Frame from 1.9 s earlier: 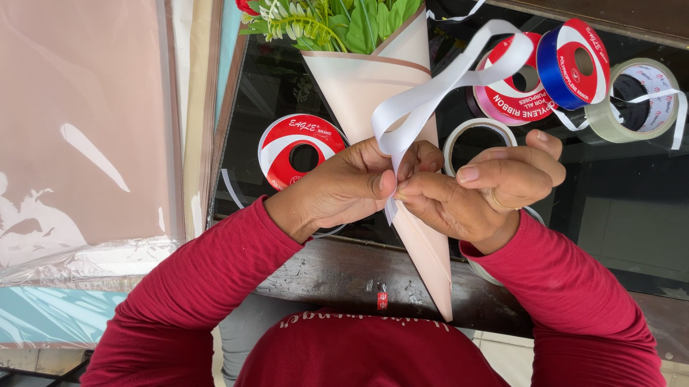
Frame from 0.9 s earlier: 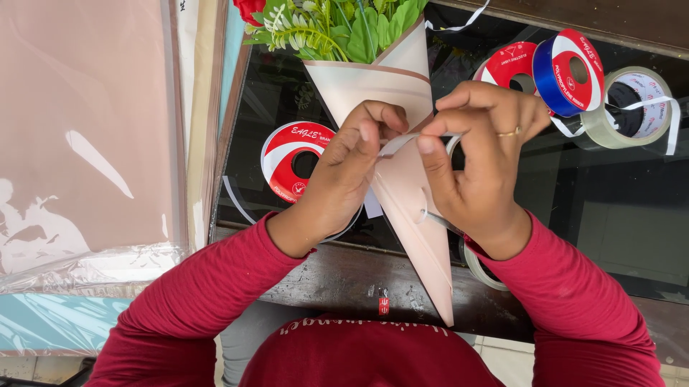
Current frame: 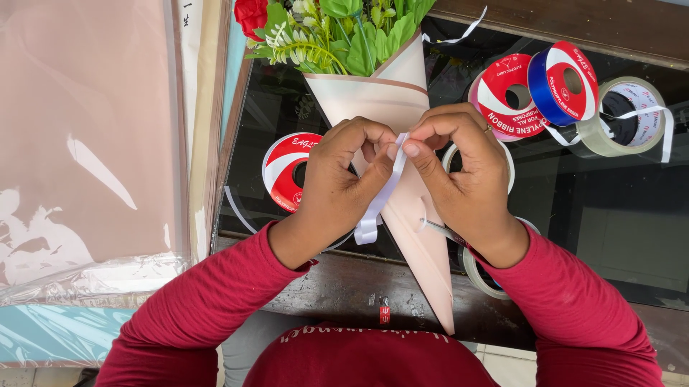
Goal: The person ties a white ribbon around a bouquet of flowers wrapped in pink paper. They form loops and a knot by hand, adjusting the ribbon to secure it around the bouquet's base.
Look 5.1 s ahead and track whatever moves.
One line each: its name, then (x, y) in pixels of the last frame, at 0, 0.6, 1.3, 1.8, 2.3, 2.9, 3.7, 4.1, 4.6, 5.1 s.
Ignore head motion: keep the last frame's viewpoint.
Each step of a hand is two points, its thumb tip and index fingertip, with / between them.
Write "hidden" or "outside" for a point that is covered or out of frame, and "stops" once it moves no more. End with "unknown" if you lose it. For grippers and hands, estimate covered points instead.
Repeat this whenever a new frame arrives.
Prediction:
white satin ribbon piece: (382, 196) (387, 205) (382, 206) (380, 207) (379, 210) (378, 217) (380, 222) (380, 224) (380, 225) (384, 218)
left hand: (396, 148)/(393, 151) (398, 153)/(397, 156) (391, 151)/(394, 160) (395, 152)/(396, 162) (397, 159)/(401, 166) (396, 159)/(402, 164) (401, 165)/(404, 167) (401, 166)/(400, 170) (401, 166)/(400, 172) (400, 163)/(398, 175)
right hand: (408, 140)/(415, 137) (408, 149)/(406, 146) (406, 148)/(404, 157) (409, 148)/(407, 156) (412, 149)/(415, 165) (413, 149)/(416, 163) (426, 141)/(415, 165) (433, 138)/(412, 167) (442, 146)/(415, 165) (414, 145)/(411, 171)

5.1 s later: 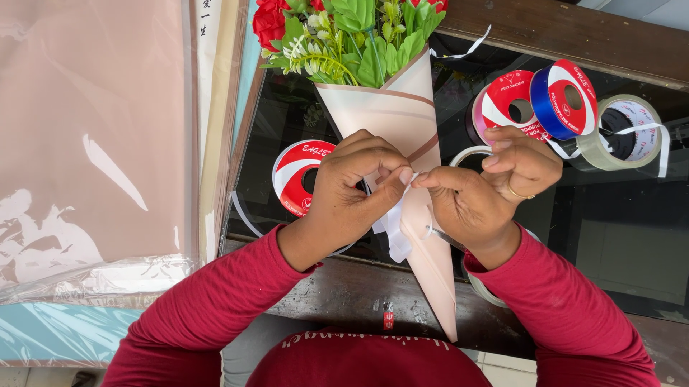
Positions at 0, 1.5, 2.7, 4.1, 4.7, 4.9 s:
white satin ribbon piece: (394, 224) (420, 145) (389, 129) (425, 120) (376, 133) (378, 134)
left hand: (411, 170)/(409, 182) (410, 176)/(413, 172) (325, 102)/(329, 105) (399, 149)/(389, 132) (379, 141)/(387, 121) (387, 142)/(391, 123)
right hand: (425, 153)/(421, 179) (421, 169)/(429, 170) (424, 166)/(420, 169) (435, 135)/(458, 120) (396, 167)/(421, 131) (411, 151)/(424, 119)

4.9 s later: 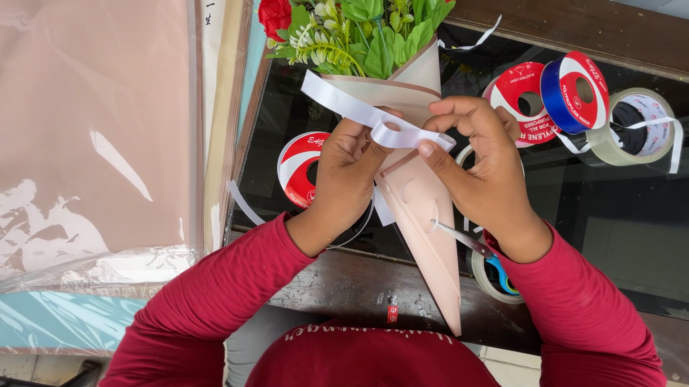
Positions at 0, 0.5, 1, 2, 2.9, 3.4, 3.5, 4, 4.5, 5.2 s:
white satin ribbon piece: (385, 126) (404, 141) (411, 113) (433, 161) (400, 99) (403, 106) (405, 107) (421, 110) (453, 111) (440, 119)
left hand: (394, 134)/(399, 115) (415, 155)/(398, 108) (411, 143)/(389, 73) (406, 138)/(403, 120) (388, 122)/(385, 70) (391, 118)/(380, 102) (392, 116)/(382, 103) (400, 127)/(391, 110) (404, 169)/(424, 131) (424, 160)/(415, 128)
right hand: (420, 144)/(433, 111) (419, 155)/(433, 125) (422, 153)/(434, 117) (434, 175)/(455, 103) (453, 142)/(466, 134) (468, 131)/(480, 119) (473, 128)/(488, 107) (489, 115)/(509, 86) (503, 105)/(529, 87) (485, 124)/(516, 102)

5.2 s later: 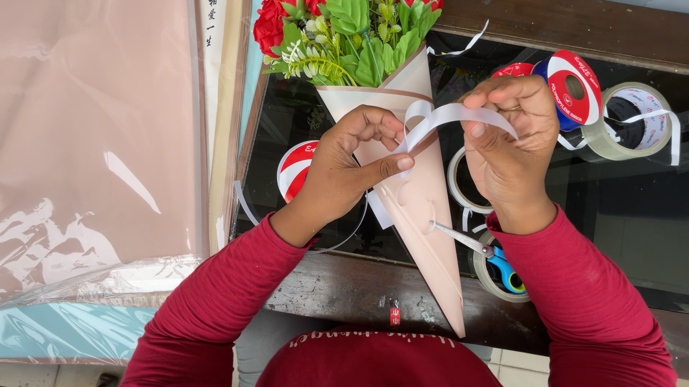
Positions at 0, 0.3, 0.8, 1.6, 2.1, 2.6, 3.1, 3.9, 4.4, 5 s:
white satin ribbon piece: (425, 121) (415, 112) (409, 110) (413, 114) (402, 95) (411, 111) (414, 116) (417, 130) stops
left hand: (412, 162)/(401, 131) (398, 146)/(390, 121) (398, 145)/(390, 121) (396, 142)/(381, 113) (394, 135)/(375, 111) (399, 143)/(385, 117) (409, 154)/(400, 115) (415, 166)/(406, 133) (419, 169)/(410, 133) (418, 163)/(405, 133)
right hand: (468, 125)/(497, 101) (450, 138)/(486, 119) (458, 145)/(474, 107) (428, 138)/(441, 103) (456, 157)/(556, 31) (453, 116)/(457, 118) (434, 148)/(444, 135) (440, 138)/(443, 137) (437, 142)/(444, 138) (436, 142)/(446, 138)

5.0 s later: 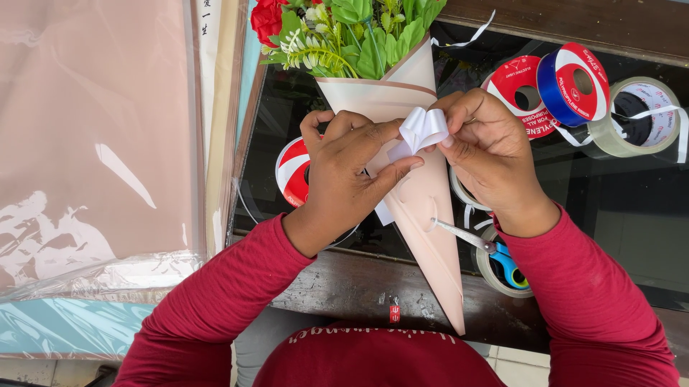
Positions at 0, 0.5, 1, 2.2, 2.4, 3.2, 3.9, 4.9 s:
white satin ribbon piece: (421, 130) (418, 126) (419, 129) (435, 147) (433, 145) (428, 135) (435, 157) (454, 131)
left hand: (420, 159)/(407, 128) (419, 162)/(406, 122) (418, 160)/(407, 124) (435, 184)/(421, 152) (433, 182)/(418, 146) (391, 150)/(386, 165) (394, 157)/(385, 184) (418, 173)/(392, 129)
right hand: (440, 138)/(450, 133) (436, 138)/(445, 137) (434, 140)/(447, 141) (424, 170)/(461, 167) (423, 166)/(459, 167) (422, 156)/(451, 165) (428, 159)/(468, 132) (444, 150)/(456, 73)

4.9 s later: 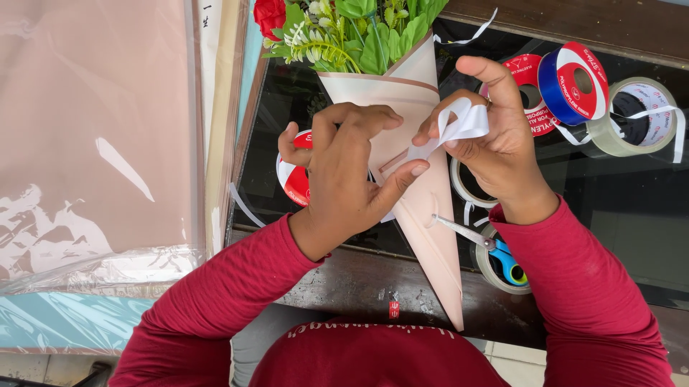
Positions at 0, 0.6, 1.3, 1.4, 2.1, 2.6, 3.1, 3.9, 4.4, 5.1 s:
white satin ribbon piece: (458, 125) (412, 117) (403, 106) (401, 104) (419, 102) (416, 114) (410, 121) (409, 138) (414, 148) (415, 157)
left hand: (422, 166)/(395, 123) (414, 141)/(389, 101) (403, 126)/(396, 97) (401, 121)/(382, 78) (409, 128)/(408, 108) (421, 145)/(418, 97) (417, 145)/(418, 104) (402, 127)/(416, 109) (411, 136)/(410, 118) (409, 141)/(416, 136)
right hand: (448, 144)/(460, 66) (428, 145)/(431, 76) (414, 138)/(435, 87) (413, 142)/(424, 94) (411, 139)/(443, 82) (409, 146)/(438, 86) (409, 147)/(432, 99) (422, 145)/(424, 113) (419, 140)/(419, 123) (425, 142)/(419, 143)

